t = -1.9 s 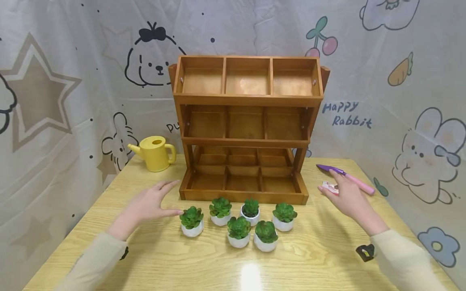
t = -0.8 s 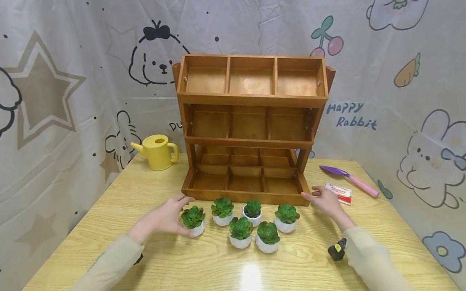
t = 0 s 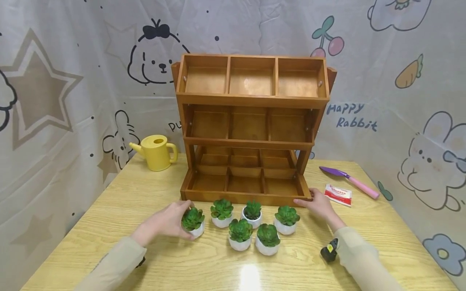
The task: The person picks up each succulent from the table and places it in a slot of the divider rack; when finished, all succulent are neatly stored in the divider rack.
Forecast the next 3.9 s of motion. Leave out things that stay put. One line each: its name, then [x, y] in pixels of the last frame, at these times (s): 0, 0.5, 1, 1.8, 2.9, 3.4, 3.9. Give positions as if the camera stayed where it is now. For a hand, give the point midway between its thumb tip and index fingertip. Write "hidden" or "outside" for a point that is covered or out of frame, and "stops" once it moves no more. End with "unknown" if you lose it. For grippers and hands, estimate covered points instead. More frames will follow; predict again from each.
green succulent in white pot: [193, 223] [193, 223] [194, 222] [194, 202] [207, 179] stops
left hand: [195, 223] [197, 223] [198, 223] [198, 199] [210, 177] stops

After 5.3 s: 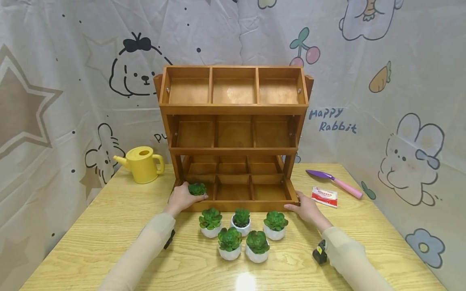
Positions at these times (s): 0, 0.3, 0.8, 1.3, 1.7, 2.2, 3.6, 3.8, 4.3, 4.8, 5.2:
green succulent in white pot: [210, 222] [210, 222] [210, 222] [210, 222] [210, 222] [210, 222] [211, 222] [212, 221] [212, 218] [215, 210] [221, 203]
left hand: [198, 189] [198, 188] [198, 189] [197, 189] [201, 202] [212, 220] [214, 223] [215, 223] [216, 218] [218, 209] [223, 202]

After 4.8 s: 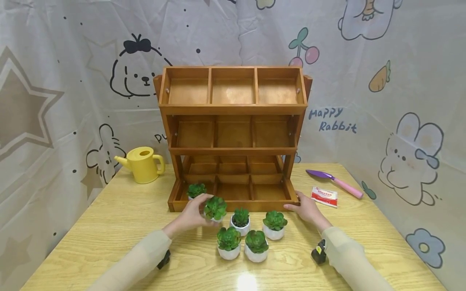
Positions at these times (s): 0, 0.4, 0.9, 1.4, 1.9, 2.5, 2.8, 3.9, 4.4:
green succulent in white pot: [215, 210] [220, 203] [228, 197] [230, 190] [233, 187] [235, 187] [235, 187] stops
left hand: [218, 209] [223, 202] [230, 196] [231, 189] [234, 185] [237, 186] stops

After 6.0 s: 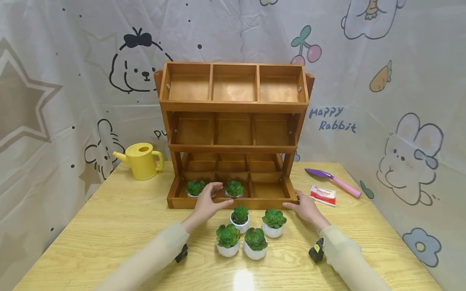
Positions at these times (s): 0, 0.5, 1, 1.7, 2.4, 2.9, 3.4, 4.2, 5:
small succulent in round white pot: [240, 219] [240, 219] [240, 219] [240, 219] [239, 219] [239, 219] [239, 219] [240, 213] [248, 208]
left hand: [227, 191] [228, 204] [233, 208] [236, 213] [242, 217] [243, 218] [243, 219] [245, 214] [251, 208]

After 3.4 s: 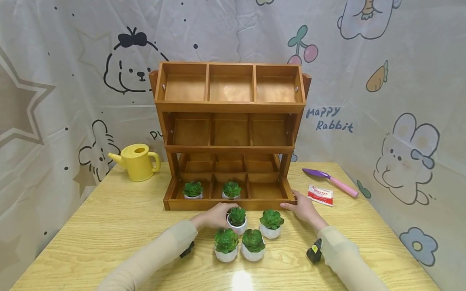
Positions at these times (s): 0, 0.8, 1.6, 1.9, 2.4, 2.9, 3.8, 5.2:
small succulent in round white pot: [237, 220] [237, 214] [245, 209] [247, 207] [250, 205] [255, 196] [264, 189] [271, 183]
left hand: [240, 220] [242, 215] [248, 209] [251, 208] [253, 205] [258, 197] [267, 189] [272, 183]

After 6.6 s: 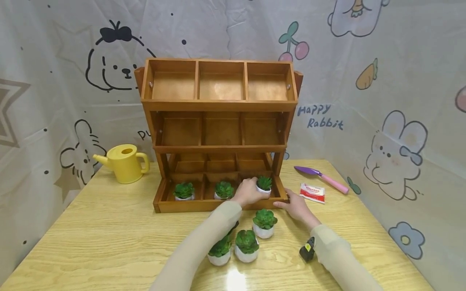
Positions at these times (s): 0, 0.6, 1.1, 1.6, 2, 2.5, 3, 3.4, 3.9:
left hand: [263, 187] [263, 186] [262, 187] [262, 186] [262, 187] [261, 187] [260, 182] [259, 181] [244, 195]

